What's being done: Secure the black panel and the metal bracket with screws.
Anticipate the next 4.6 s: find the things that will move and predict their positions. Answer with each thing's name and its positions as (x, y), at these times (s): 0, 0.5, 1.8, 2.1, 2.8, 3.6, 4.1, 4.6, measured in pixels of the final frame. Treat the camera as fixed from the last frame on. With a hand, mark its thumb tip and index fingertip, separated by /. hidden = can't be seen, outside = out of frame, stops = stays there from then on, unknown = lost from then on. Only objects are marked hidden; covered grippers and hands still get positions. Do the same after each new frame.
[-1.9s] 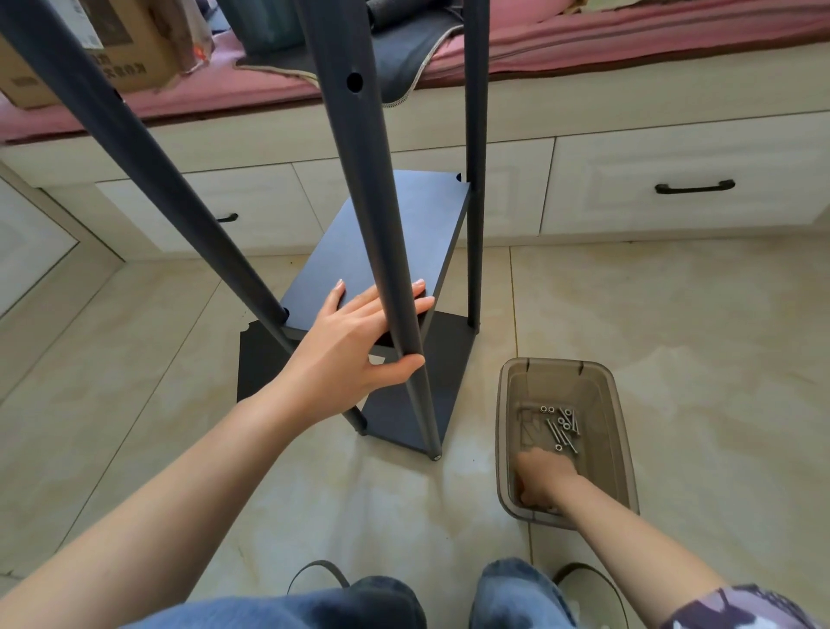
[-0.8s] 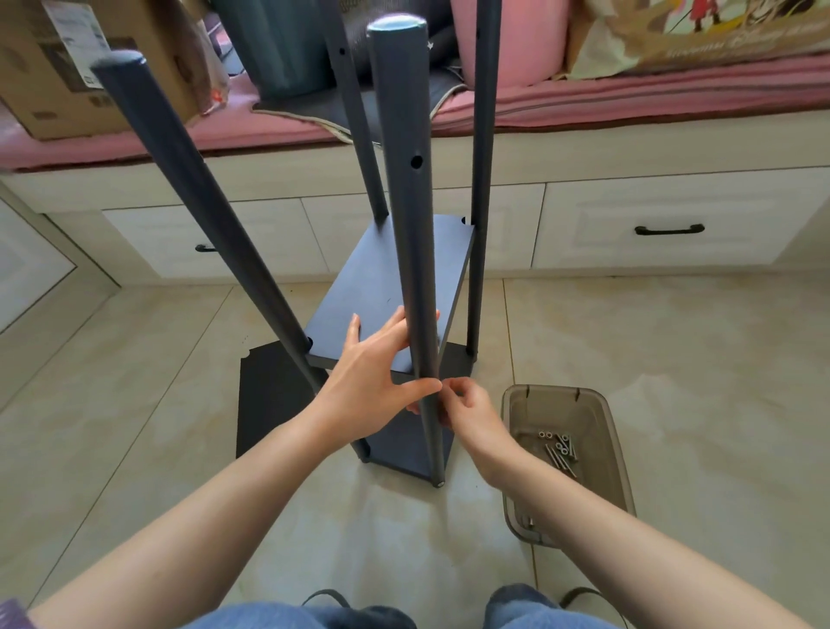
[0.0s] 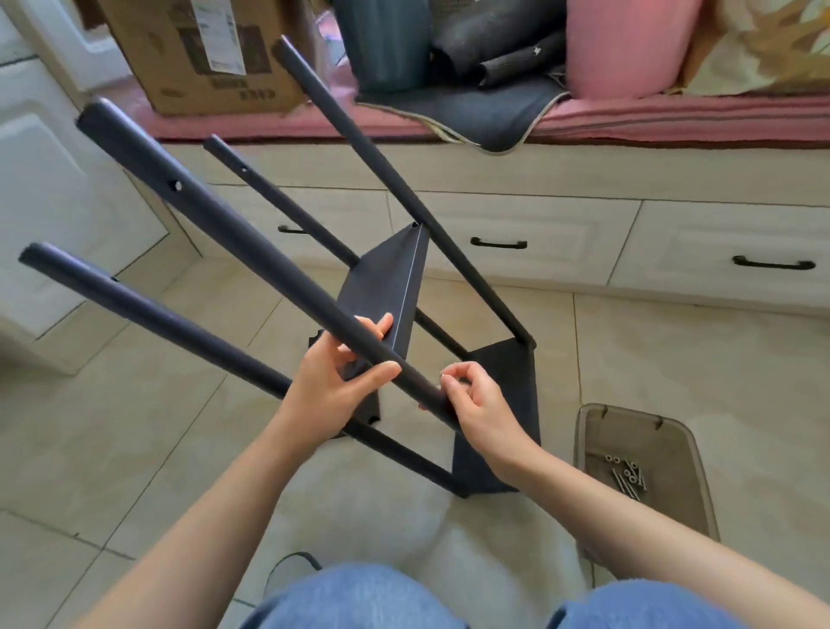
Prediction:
black metal shelf rack: (379, 311) (298, 362) (297, 395) (293, 396) (299, 397) (307, 401) stops
small silver nut: (442, 375) (354, 396) (333, 431) (332, 432) (335, 431) hidden hidden hidden
left hand: (396, 368)/(384, 340) (285, 411)/(277, 402) (272, 469)/(261, 459) (274, 469)/(214, 436) (289, 474)/(308, 430) (280, 506)/(302, 431) (282, 504)/(290, 422) (281, 506)/(291, 423)
right hand: (441, 378)/(437, 379) (352, 395)/(352, 397) (332, 430)/(334, 432) (331, 432)/(333, 432) (335, 435)/(338, 434) (299, 458)/(297, 461) (294, 473)/(289, 479) (290, 476)/(293, 483)

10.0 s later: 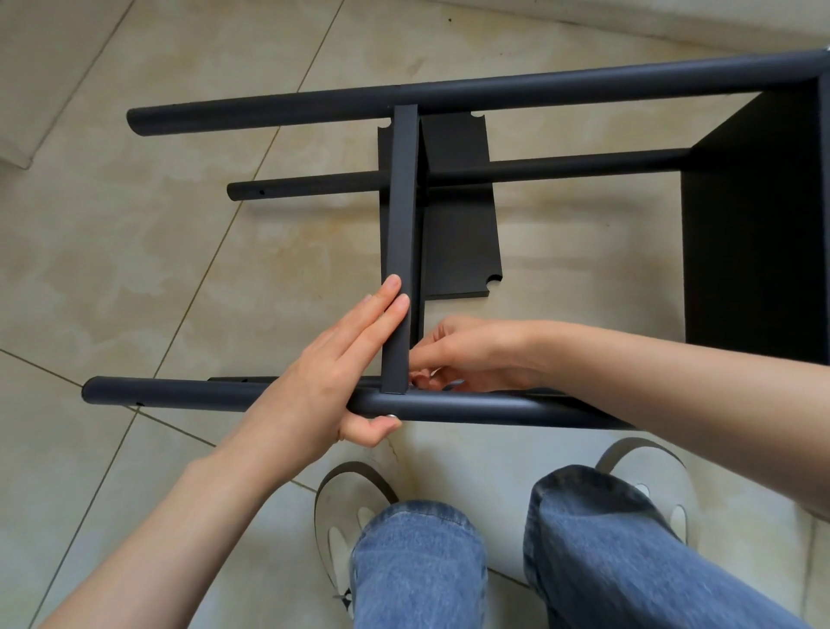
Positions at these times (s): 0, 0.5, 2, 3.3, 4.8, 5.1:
black metal shelf rack: (415, 253) (414, 253) (415, 263) (441, 219) outside hidden
left hand: (388, 420)/(401, 297) (386, 418)/(405, 308) (397, 410)/(384, 313) (226, 286)/(217, 265) unknown
right hand: (396, 379)/(418, 390) (404, 380)/(400, 384) (444, 388)/(456, 408) (488, 352)/(472, 337) outside outside

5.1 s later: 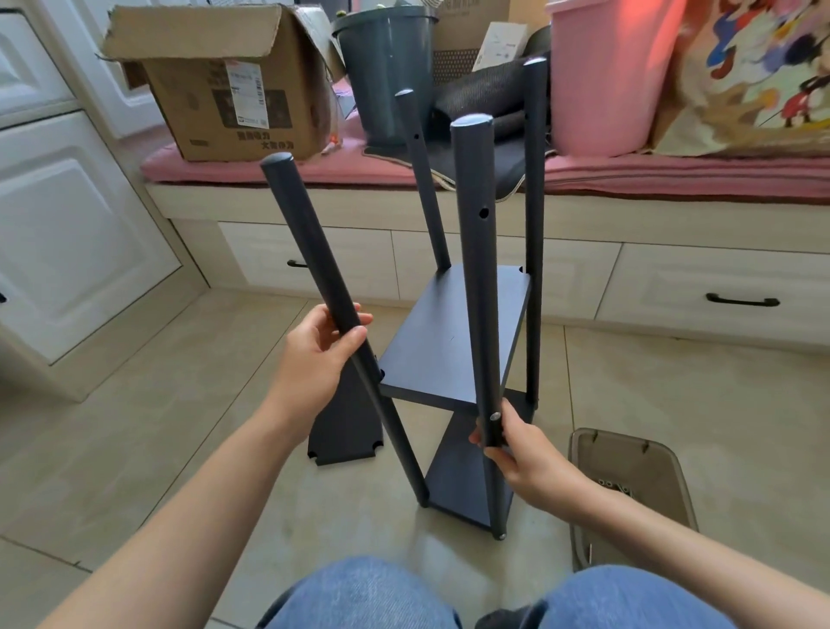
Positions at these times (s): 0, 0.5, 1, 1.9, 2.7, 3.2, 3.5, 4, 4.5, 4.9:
black metal shelf rack: (454, 335) (453, 326) (478, 314) (504, 313) (502, 322) (502, 321) (501, 315) (497, 319) stops
left hand: (363, 330)/(360, 310) (405, 357)/(411, 324) (504, 354)/(521, 316) (559, 347)/(576, 325) (552, 418)/(559, 345) (509, 382)/(560, 348) (490, 368)/(562, 340) (499, 376)/(553, 340) (497, 387)/(544, 338) (424, 320)/(410, 330)
right hand: (487, 448)/(477, 422) (527, 403)/(507, 371) (583, 374)/(565, 348) (567, 339)/(564, 329) (573, 343)/(569, 318) (574, 342)/(570, 318) (584, 351)/(582, 325) (568, 336)/(568, 317) (566, 338)/(566, 319) (562, 339)/(570, 324)

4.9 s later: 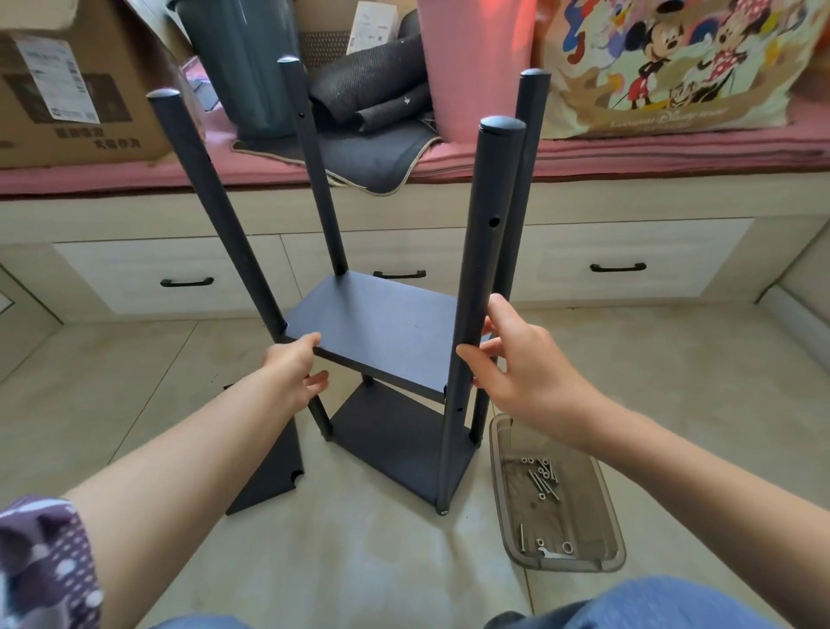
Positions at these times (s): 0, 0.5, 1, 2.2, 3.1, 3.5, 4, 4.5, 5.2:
black metal shelf rack: (389, 331) (385, 328) (384, 329) (386, 323) (413, 320) (422, 329) (426, 345) (411, 350) (406, 351)
left hand: (318, 336)/(306, 348) (343, 338)/(334, 337) (425, 358)/(417, 355) (423, 353)/(414, 393) (490, 387)/(499, 320) (511, 387)/(507, 320) (541, 391)/(526, 322) (497, 396)/(517, 329) (451, 388)/(507, 332)
right hand: (455, 344)/(459, 330) (456, 347)/(461, 337) (461, 341)/(465, 326) (477, 328)/(475, 313) (523, 520)/(533, 520) (525, 538)/(534, 535) (570, 473)/(579, 475) (565, 411)/(567, 417) (546, 403)/(548, 413)

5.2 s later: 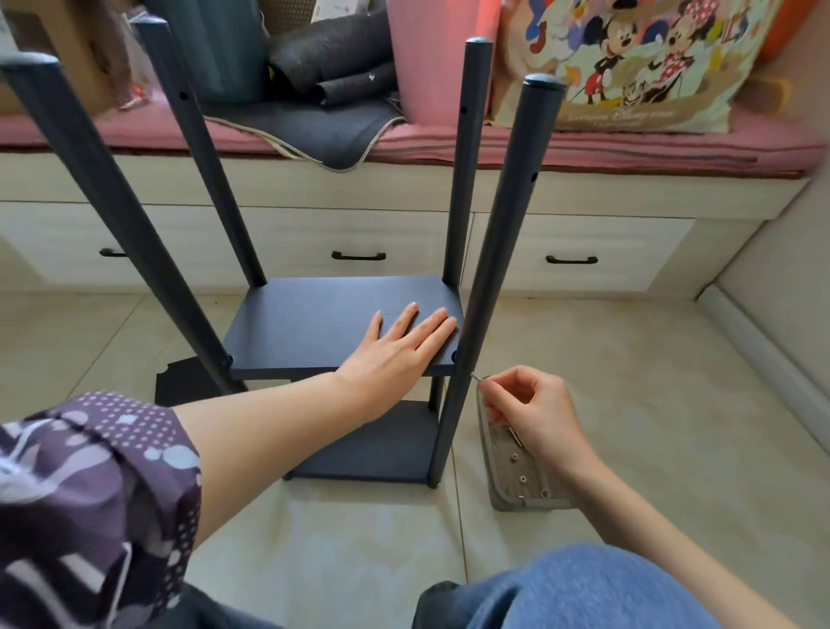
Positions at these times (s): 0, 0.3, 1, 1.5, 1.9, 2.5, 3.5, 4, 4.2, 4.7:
left hand: (392, 365)/(448, 311) (395, 367)/(448, 311) (394, 363)/(448, 310) (393, 365)/(448, 310) (392, 364)/(449, 310) (407, 374)/(448, 312) (477, 367)/(449, 316) stops
right hand: (479, 380)/(482, 390) (469, 374)/(473, 380) (466, 375)/(479, 381) (471, 375)/(477, 372) (479, 373)/(477, 374) (476, 370)/(478, 370) (501, 376)/(499, 376) (526, 473)/(526, 469) (515, 465)/(519, 452) (520, 454)/(518, 453)

